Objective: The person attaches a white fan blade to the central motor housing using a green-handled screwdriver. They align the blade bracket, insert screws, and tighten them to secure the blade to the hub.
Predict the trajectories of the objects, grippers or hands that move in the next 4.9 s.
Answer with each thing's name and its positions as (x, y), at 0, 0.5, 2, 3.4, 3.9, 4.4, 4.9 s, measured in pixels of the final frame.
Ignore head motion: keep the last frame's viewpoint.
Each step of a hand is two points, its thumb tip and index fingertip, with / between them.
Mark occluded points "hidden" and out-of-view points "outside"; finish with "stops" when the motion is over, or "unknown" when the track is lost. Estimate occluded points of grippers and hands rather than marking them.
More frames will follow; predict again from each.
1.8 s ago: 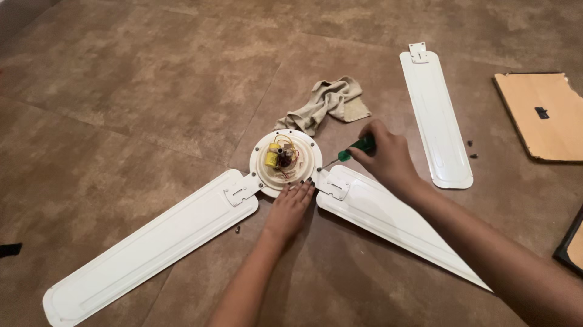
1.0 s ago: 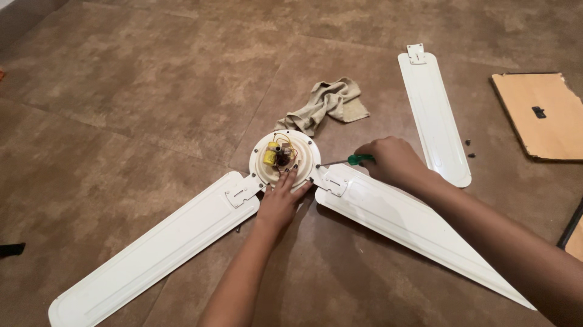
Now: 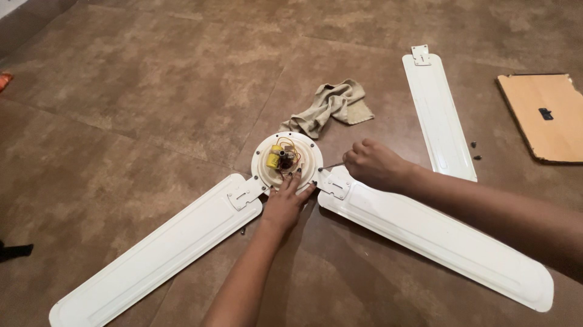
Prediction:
green-handled screwdriver: (339, 164) (341, 164) (333, 162) (364, 198) (367, 193) (368, 196) (363, 200)
white fan blade: (424, 232) (424, 232) (424, 232) (429, 233) (441, 224) (443, 224) (431, 262)
left hand: (299, 203)/(313, 185) (297, 205)/(310, 186) (287, 189)/(258, 158) (299, 188)/(275, 169) (312, 204)/(298, 178) (310, 207)/(299, 178) (308, 209)/(300, 177)
right hand: (357, 167)/(359, 163) (360, 166)/(361, 166) (353, 164)/(357, 161) (366, 234)/(372, 188) (377, 225)/(379, 190) (376, 229)/(381, 193) (362, 231)/(371, 203)

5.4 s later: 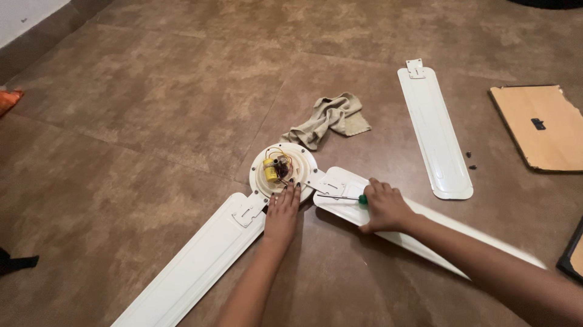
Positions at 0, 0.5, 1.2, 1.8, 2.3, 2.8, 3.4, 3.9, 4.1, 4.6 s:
green-handled screwdriver: (360, 199) (363, 189) (352, 168) (345, 163) (344, 164) (342, 162) stops
white fan blade: (425, 232) (427, 197) (407, 202) stops
left hand: (291, 210)/(296, 186) (290, 203)/(295, 181) (293, 203)/(304, 180) (296, 204)/(308, 184) (298, 204)/(308, 183) (298, 204)/(307, 182) (296, 205)/(307, 182) (297, 204)/(307, 183) (298, 203)/(307, 182) (298, 199)/(307, 182)
right hand: (365, 231)/(371, 193) (376, 217)/(371, 180) (356, 174)/(363, 169) (347, 164)/(348, 163) stops

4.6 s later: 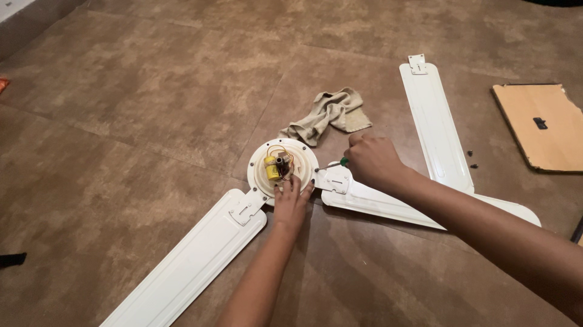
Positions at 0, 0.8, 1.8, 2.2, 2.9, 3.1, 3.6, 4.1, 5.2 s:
green-handled screwdriver: (344, 162) (332, 163) (337, 157) (348, 153) (323, 165) (324, 162) (322, 164) (325, 161) (321, 164)
left hand: (301, 198)/(310, 181) (302, 195)/(311, 180) (302, 212)/(311, 185) (303, 205)/(313, 184) (301, 206)/(316, 184) (300, 210)/(314, 184) (299, 217)/(315, 185) stops
right hand: (351, 163)/(352, 163) (350, 166)/(352, 159) (345, 157)/(357, 153) (349, 162)/(351, 151) (317, 172)/(327, 170) (316, 169)/(325, 168) (320, 171)/(324, 168) (320, 169)/(328, 168) (323, 174)/(320, 165)

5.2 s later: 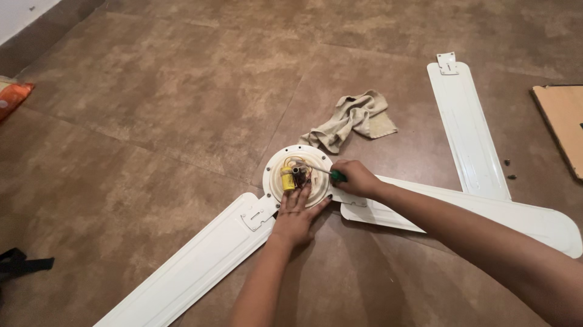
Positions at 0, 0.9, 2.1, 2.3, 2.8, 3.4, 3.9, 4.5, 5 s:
green-handled screwdriver: (334, 174) (338, 173) (343, 192) (346, 192) (352, 195) (351, 200) (353, 194) (356, 200) (387, 195)
small dark screw: hidden hidden (335, 198) (338, 203) (339, 200) (341, 202) (341, 198) (342, 210) hidden
left hand: (313, 230)/(328, 198) (311, 234)/(329, 200) (330, 199)/(334, 193) (332, 203)/(337, 195) (334, 200)/(336, 194) (336, 206)/(336, 198) (336, 201)/(336, 192) (337, 211)/(340, 203) (312, 219)/(314, 211)
right hand: (336, 185)/(333, 175) (336, 183)/(340, 178) (344, 205)/(343, 194) (347, 207)/(347, 200) (349, 210)/(355, 201) (351, 215)/(354, 204) (347, 211)/(350, 200) (349, 218)/(355, 200) (380, 206)/(373, 178)

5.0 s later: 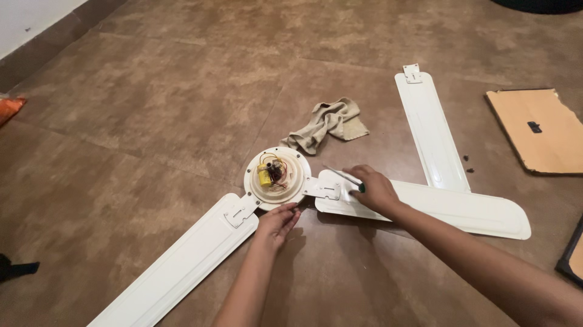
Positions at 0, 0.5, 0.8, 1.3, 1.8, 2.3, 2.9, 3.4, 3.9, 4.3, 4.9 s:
green-handled screwdriver: (357, 184) (358, 196) (358, 202) (357, 205) (350, 194) (351, 196) (352, 199) (353, 220) (353, 215) (353, 215) (339, 230)
white fan blade: (422, 203) (422, 200) (422, 199) (423, 199) (417, 208) (420, 209) (423, 215) (424, 218) (422, 215) (423, 213) (421, 217)
left hand: (291, 212)/(294, 205) (291, 214)/(295, 211) (308, 218)/(312, 219) (320, 219)/(323, 213) (314, 220)/(315, 216) (307, 217)/(310, 211) (297, 211)/(303, 212) (292, 213)/(296, 211) stops
right hand: (351, 195)/(344, 170) (363, 222)/(344, 171) (358, 219)/(344, 175) (363, 228)/(335, 187) (348, 217)/(334, 176) (351, 219)/(336, 177) (345, 219)/(336, 174) (354, 231)/(342, 179) (354, 225)/(341, 182) (353, 225)/(342, 179) (339, 236)/(337, 221)

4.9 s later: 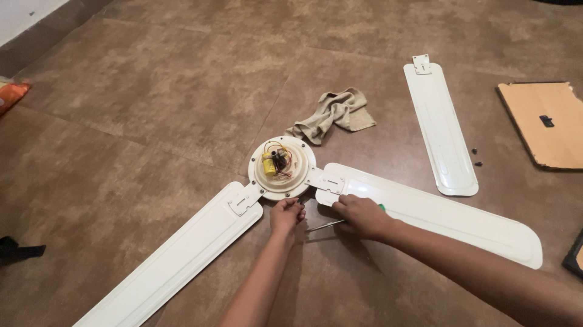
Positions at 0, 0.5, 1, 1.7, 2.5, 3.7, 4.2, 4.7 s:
green-handled screwdriver: (342, 222) (325, 230) (344, 231) stops
white fan blade: (424, 213) (424, 213) (424, 213) (424, 213) (419, 196) (416, 191) (417, 190) (411, 196)
small dark screw: (300, 203) (302, 205) (312, 198) (325, 173) (320, 158) (314, 156) stops
left hand: (300, 204)/(298, 199) (299, 208)/(299, 202) (311, 199)/(313, 197) (315, 197)/(316, 197) (323, 194)/(325, 188) stops
right hand: (341, 226)/(340, 212) (331, 231)/(327, 221) (320, 202)/(314, 194) (329, 175)/(325, 169) (325, 160)/(320, 153) (319, 158)/(311, 154) (318, 157)/(313, 155) (318, 161)/(319, 157)

